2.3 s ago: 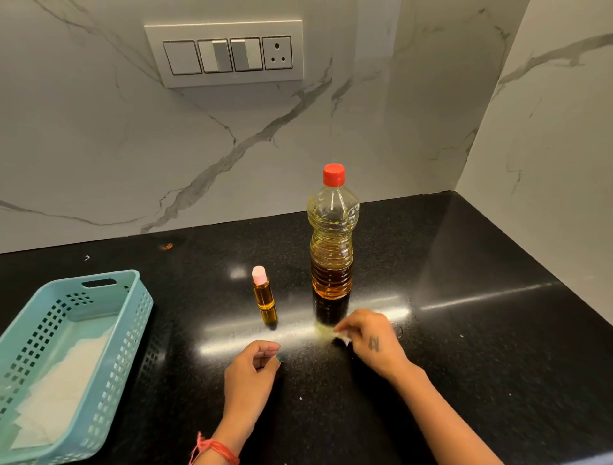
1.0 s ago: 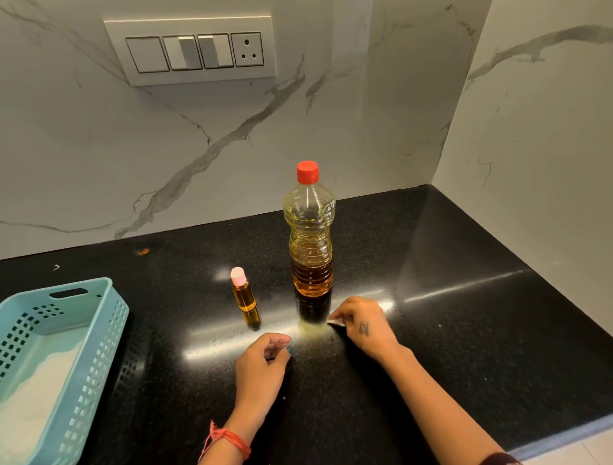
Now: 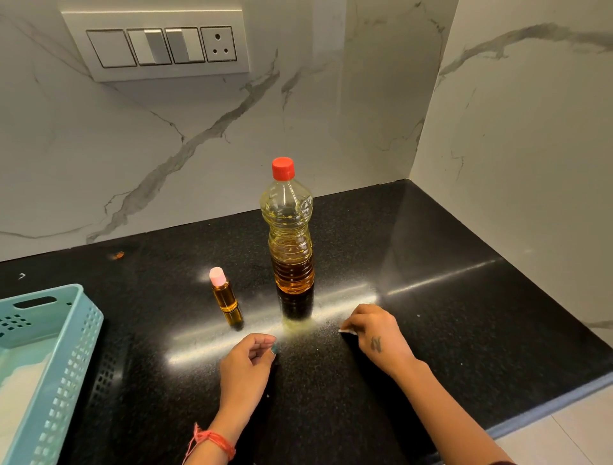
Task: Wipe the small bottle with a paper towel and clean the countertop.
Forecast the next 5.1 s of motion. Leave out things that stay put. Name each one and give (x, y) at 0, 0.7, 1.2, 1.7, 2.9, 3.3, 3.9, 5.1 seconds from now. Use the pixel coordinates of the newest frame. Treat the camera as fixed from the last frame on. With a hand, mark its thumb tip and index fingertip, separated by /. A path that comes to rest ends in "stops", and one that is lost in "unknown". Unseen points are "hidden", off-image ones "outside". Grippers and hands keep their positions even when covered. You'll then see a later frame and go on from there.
crumpled white paper towel: (346, 331) (343, 339) (359, 309) (367, 317) (347, 342) (348, 332) (334, 314) (371, 311)
right hand: (354, 330)/(340, 328) (352, 331)/(342, 324) (362, 316)/(354, 297) (366, 309)/(367, 303) (352, 337)/(347, 333) (350, 337)/(344, 335) (337, 315)/(332, 311) (373, 307)/(369, 305)

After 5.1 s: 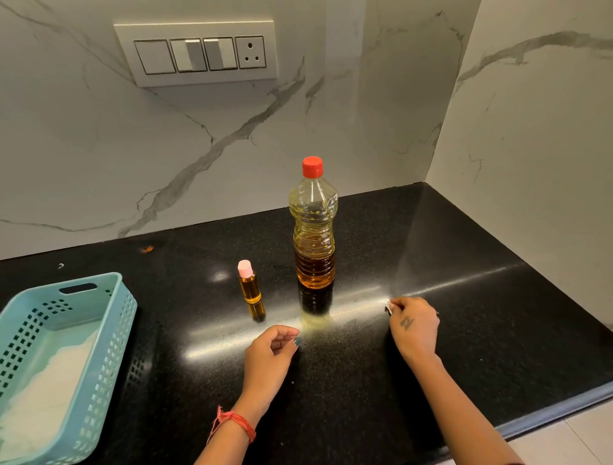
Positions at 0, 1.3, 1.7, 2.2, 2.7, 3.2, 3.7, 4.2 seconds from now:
crumpled white paper towel: (390, 307) (388, 325) (290, 352) (246, 376) (391, 337) (256, 383) (372, 359) (295, 408)
left hand: (294, 341)/(300, 331) (266, 358)/(271, 345) (250, 362)/(254, 350) (226, 383)/(232, 369) (240, 383)/(246, 371) (231, 403)/(236, 389) (255, 404)/(262, 387) (258, 402)/(264, 385)
right hand: (392, 303)/(388, 301) (395, 327)/(391, 321) (295, 346)/(290, 340) (253, 371)/(251, 364) (399, 340)/(395, 335) (263, 391)/(260, 391) (377, 361)/(375, 358) (307, 401)/(303, 396)

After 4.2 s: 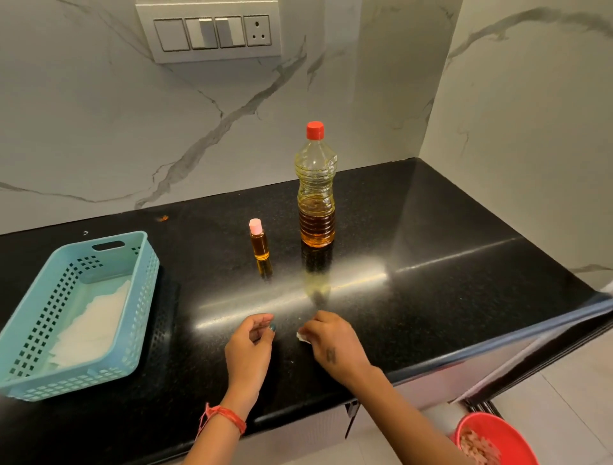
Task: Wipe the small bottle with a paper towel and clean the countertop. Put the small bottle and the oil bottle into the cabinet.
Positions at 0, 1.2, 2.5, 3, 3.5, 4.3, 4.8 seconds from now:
crumpled white paper towel: (303, 337) outside hidden hidden hidden hidden hidden
left hand: (272, 328)/(277, 314) (555, 364)/(570, 359) (296, 160)/(258, 116) outside outside outside unknown
right hand: (313, 330)/(310, 328) outside (355, 157)/(372, 111) outside outside outside unknown

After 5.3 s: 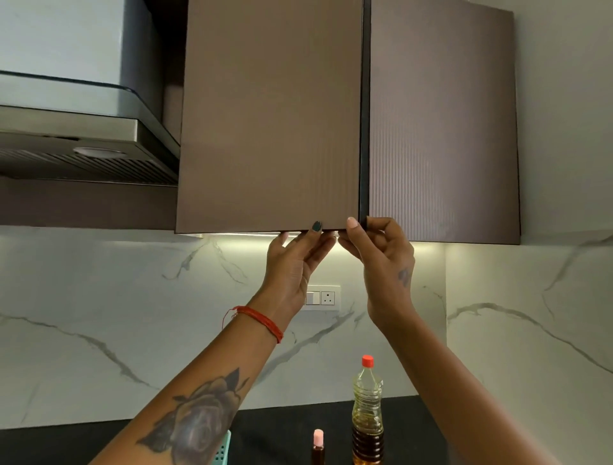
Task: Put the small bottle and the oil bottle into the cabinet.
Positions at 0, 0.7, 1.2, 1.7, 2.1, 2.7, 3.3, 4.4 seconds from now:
brown ribbed cabinet door: (272, 105) (224, 93) (189, 72) (120, 124) stops
left hand: (319, 226)/(300, 219) (143, 217)/(156, 211) (15, 208)/(34, 206) (45, 226)/(105, 219) (199, 269)/(210, 254) (320, 339)/(313, 329) (313, 388)/(304, 381) outside/(319, 451)
right hand: (352, 219)/(361, 223) (96, 198)/(122, 199) outside outside/(71, 183) (215, 270)/(251, 239) (374, 351)/(379, 331) (366, 382)/(378, 373) (354, 433)/(373, 407)

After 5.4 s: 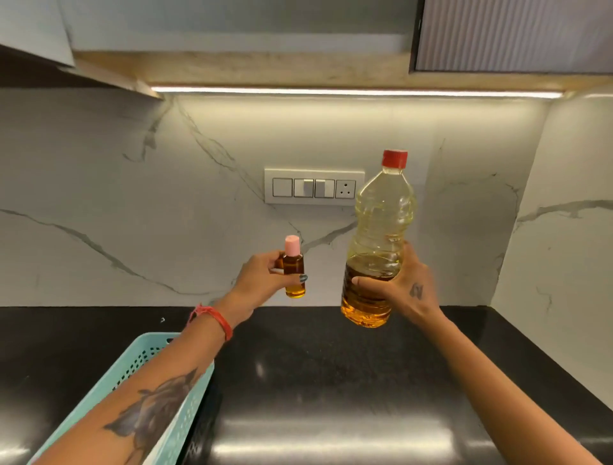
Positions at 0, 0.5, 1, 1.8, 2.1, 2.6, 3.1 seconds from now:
small bottle with pink cap: (293, 268) (270, 136) outside (223, 14) (218, 27) (219, 27) (215, 23)
large oil bottle with red cap: (379, 242) (389, 101) outside outside outside outside outside
left hand: (303, 278)/(295, 257) (279, 143)/(276, 126) outside (234, 23)/(229, 22) (230, 40)/(225, 40) (238, 25)/(225, 32) outside
right hand: (354, 279)/(385, 239) (360, 141)/(380, 98) outside outside outside outside outside

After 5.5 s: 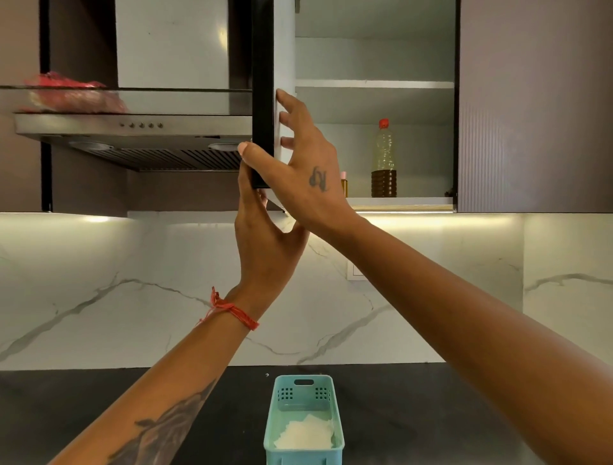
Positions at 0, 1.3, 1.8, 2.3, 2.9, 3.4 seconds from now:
brown ribbed cabinet door: (271, 82) (389, 118) (380, 123) (366, 126) (353, 132) (353, 127)
left hand: (331, 192)/(256, 158) (495, 218)/(472, 180) (484, 222)/(470, 190) (467, 222)/(452, 197) (454, 226)/(438, 204) (452, 218)/(439, 200)
right hand: (242, 139)/(278, 93) (499, 172)/(496, 155) (484, 185)/(489, 167) (467, 192)/(480, 173) (451, 195)/(467, 177) (450, 193)/(466, 173)

